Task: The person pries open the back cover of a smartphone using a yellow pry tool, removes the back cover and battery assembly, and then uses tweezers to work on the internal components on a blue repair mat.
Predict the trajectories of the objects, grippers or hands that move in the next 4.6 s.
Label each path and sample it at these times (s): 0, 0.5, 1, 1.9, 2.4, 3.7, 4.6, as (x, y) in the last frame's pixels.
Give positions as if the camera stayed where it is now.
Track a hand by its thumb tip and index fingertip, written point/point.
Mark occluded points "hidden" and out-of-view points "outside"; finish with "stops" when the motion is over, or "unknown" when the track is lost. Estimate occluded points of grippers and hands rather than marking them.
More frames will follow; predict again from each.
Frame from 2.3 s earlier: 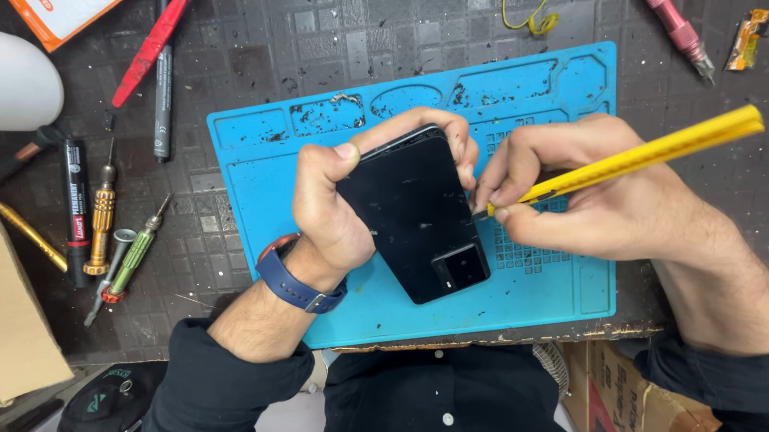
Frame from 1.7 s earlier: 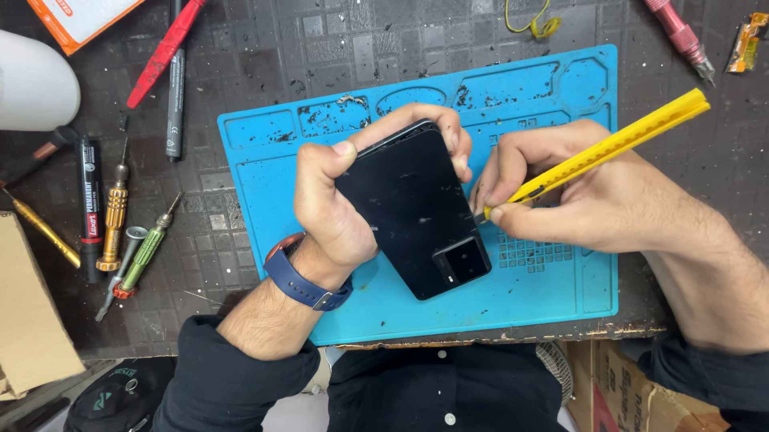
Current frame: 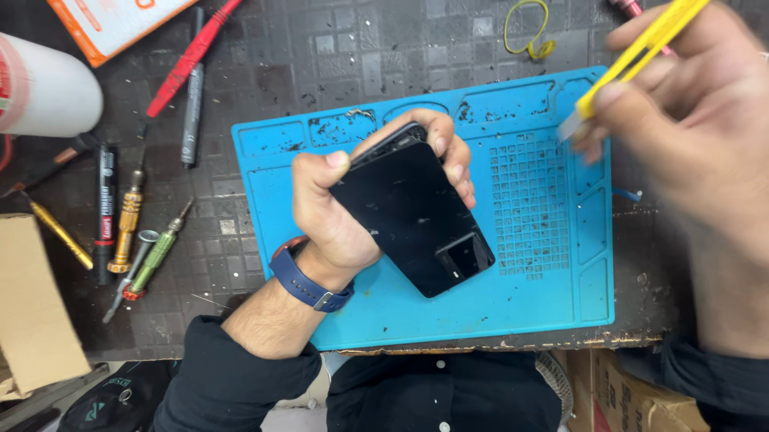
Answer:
smartphone body: (411, 210) (417, 221) (423, 226) (421, 218) (421, 220) (424, 221) (414, 207)
dark phone back cover: (413, 216) (419, 227) (425, 231) (422, 224) (422, 226) (425, 226) (415, 211)
yellow utility knife: (637, 58) outside outside outside stops
thin black plastic sheet: hidden hidden outside (685, 111) (644, 106) (625, 112) (615, 86)
left hand: (336, 157)/(430, 165) (351, 158)/(447, 169) (361, 160)/(459, 177) (355, 153)/(455, 164) (357, 162)/(448, 172) (360, 158)/(451, 172) (336, 151)/(434, 154)
right hand: (622, 93)/(631, 46) outside (701, 11)/outside outside/(768, 15) (749, 60)/(753, 23) (693, 65)/(740, 26) (513, 221)/(509, 167)

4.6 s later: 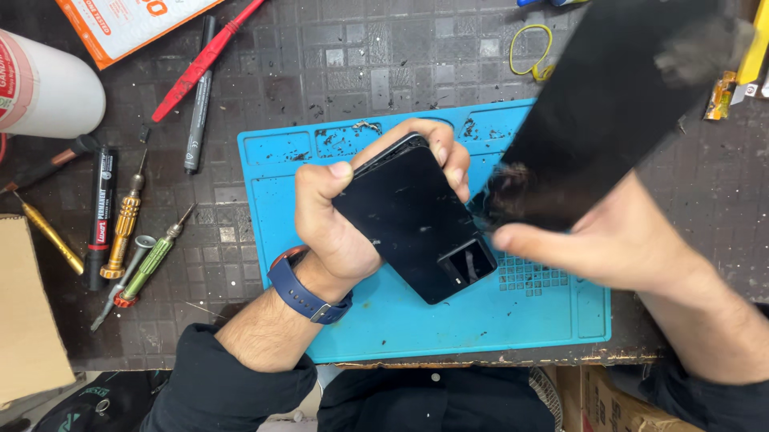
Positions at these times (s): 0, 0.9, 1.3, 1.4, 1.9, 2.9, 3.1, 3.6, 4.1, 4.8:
smartphone body: (415, 220) (413, 214) (410, 217) (407, 216) (401, 209) (391, 197) (391, 210) (368, 204) (368, 194) (372, 191)
dark phone back cover: (416, 223) (413, 218) (411, 220) (408, 220) (402, 212) (391, 197) (391, 210) (368, 204) (368, 194) (372, 191)
thin black plastic sheet: (607, 108) (591, 114) (575, 173) (581, 145) (552, 170) (648, 229) (655, 230) (625, 212) (602, 242) (609, 245)
left hand: (340, 163)/(435, 168) (331, 159)/(425, 154) (319, 175)/(418, 148) (315, 175)/(413, 160) (307, 163)/(401, 143) (262, 159)/(345, 112) (342, 203)/(385, 151) (335, 207)/(366, 153) (324, 188)/(366, 140) (317, 172)/(370, 138)
right hand: (509, 235)/(506, 182) (503, 240)/(498, 208) (490, 240)/(490, 206) (483, 237)/(485, 209) (492, 245)/(504, 208) (503, 234)/(509, 222) (513, 240)/(528, 221) (479, 251)/(481, 236) (459, 267)/(458, 258) (457, 267)/(448, 282)

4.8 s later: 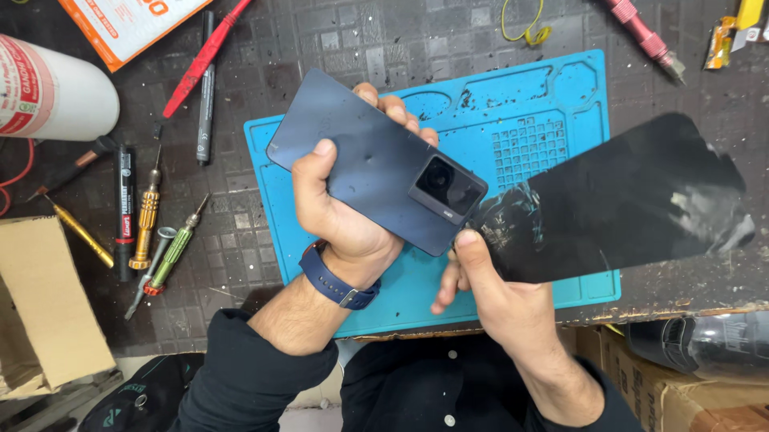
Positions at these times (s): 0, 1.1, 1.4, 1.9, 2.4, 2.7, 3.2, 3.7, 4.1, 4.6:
smartphone body: (376, 164) (382, 171) (372, 178) (345, 190) (456, 127) (497, 165) (461, 216) (450, 221) stops
dark phone back cover: (376, 164) (382, 171) (372, 178) (345, 195) (459, 129) (500, 166) (463, 221) (450, 225) stops
thin black plastic sheet: (615, 202) (615, 225) (622, 230) (608, 167) outside outside outside outside (616, 13) (599, 28)
left hand: (322, 149)/(371, 114) (321, 159)/(365, 121) (330, 188)/(356, 146) (331, 226)/(321, 152) (429, 242)/(396, 125) (417, 180)/(448, 161) (428, 153)/(496, 158) (382, 121)/(494, 155) (393, 130)/(497, 161) (391, 133)/(485, 160)
right hand: (465, 236)/(458, 252) (478, 244)/(462, 286) (496, 242)/(467, 277) (473, 223)/(455, 224) (603, 57)/(606, 52) (563, 46)/(575, 15) (502, 138)/(519, 112) (504, 148)/(502, 156) (508, 174)/(507, 185) (511, 188)/(499, 177)

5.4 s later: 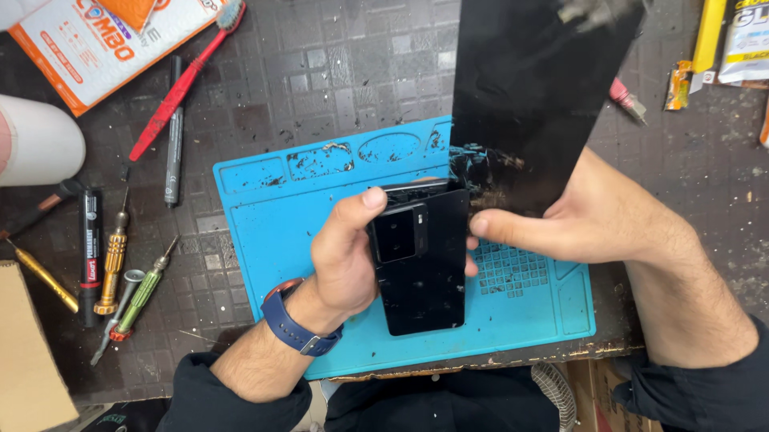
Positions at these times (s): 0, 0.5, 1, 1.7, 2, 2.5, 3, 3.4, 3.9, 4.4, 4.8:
dark phone back cover: (422, 263) (420, 269) (422, 285) (430, 271) (435, 274) (450, 283) (468, 283) (483, 272) (462, 236) (497, 210) (500, 197)
thin black plastic sheet: (535, 90) (477, 91) (499, 159) (643, 11) stops
left hand: (378, 191)/(458, 199) (378, 218)/(455, 189) (382, 231)/(461, 200) (401, 226)/(449, 185) (368, 210)/(458, 185) (304, 179)/(452, 206) (323, 156)/(441, 194) (308, 145)/(452, 177) (439, 216)/(415, 175) (444, 211)/(410, 157) (420, 204)/(406, 152)
right hand: (483, 232)/(466, 202) (481, 212)/(481, 200) (480, 264)/(469, 247) (497, 207)/(501, 146) (473, 214)/(470, 211) (492, 227)/(480, 223) (513, 218)/(498, 229) (542, 208)/(525, 219) (466, 319)/(448, 184) (486, 282)/(512, 243) (498, 272)/(522, 255)

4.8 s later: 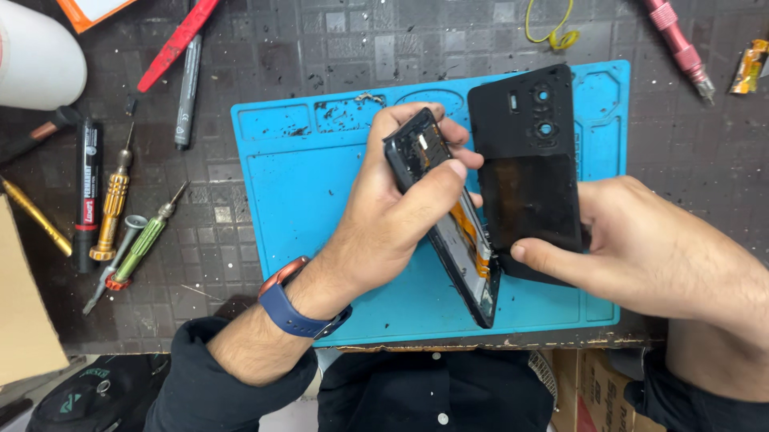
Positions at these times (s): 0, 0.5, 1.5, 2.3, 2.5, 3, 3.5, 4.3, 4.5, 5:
smartphone body: (447, 216) (426, 189) (409, 201) (410, 203) (411, 205) (415, 217) (416, 218) (420, 213) (424, 209) (428, 210)
dark phone back cover: (529, 176) (524, 141) (495, 150) (499, 151) (501, 148) (528, 103) (521, 109) outside outside outside
left hand: (455, 171)/(443, 114) (422, 146)/(442, 84) (387, 158)/(421, 93) (389, 158)/(426, 100) (392, 157)/(429, 101) (409, 181)/(450, 131) (413, 177)/(452, 129) (424, 167)/(462, 120) (427, 161)/(450, 113) (432, 153)/(449, 126)
right hand: (519, 254)/(543, 239) (525, 217)/(504, 199) (520, 201)/(502, 194) (518, 195)/(491, 195) (522, 189)/(495, 181) (538, 163)/(510, 142) (541, 149)/(511, 130) (618, 58)/outside (618, 65)/outside (567, 116)/(532, 18)

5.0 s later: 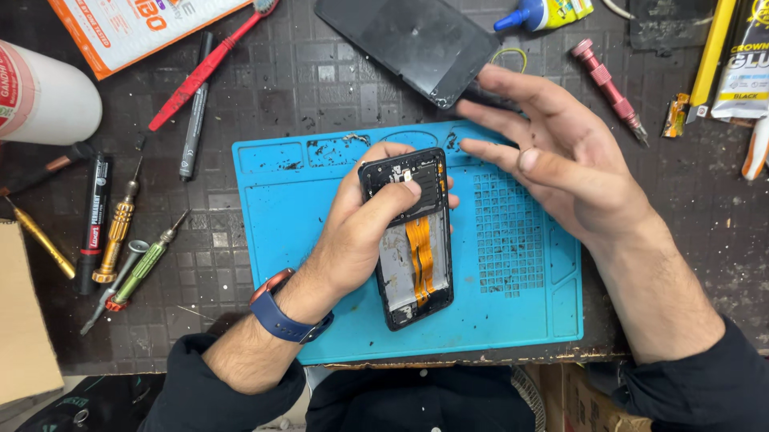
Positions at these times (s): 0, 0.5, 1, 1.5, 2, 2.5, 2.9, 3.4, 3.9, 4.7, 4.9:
smartphone body: (408, 238) (425, 232) (433, 239) (439, 254) (439, 253) stops
left hand: (411, 186)/(427, 163) (430, 187)/(444, 175) (439, 204)/(453, 182) (448, 228)/(454, 166) (451, 222)/(455, 168) (440, 216)/(448, 159) (443, 217)/(447, 191) (447, 218)/(449, 192) (453, 220)/(449, 196) (417, 193)/(437, 166) (419, 200)/(417, 192)
right hand: (523, 158)/(493, 75) (585, 147)/(513, 61) (489, 167)/(478, 145) (477, 175)/(480, 159) (469, 171)/(494, 164) (482, 174)/(497, 162) (521, 161)/(520, 178) (503, 158)/(501, 145) (486, 173)/(493, 162) (478, 187)/(483, 178) (478, 188)/(486, 181)

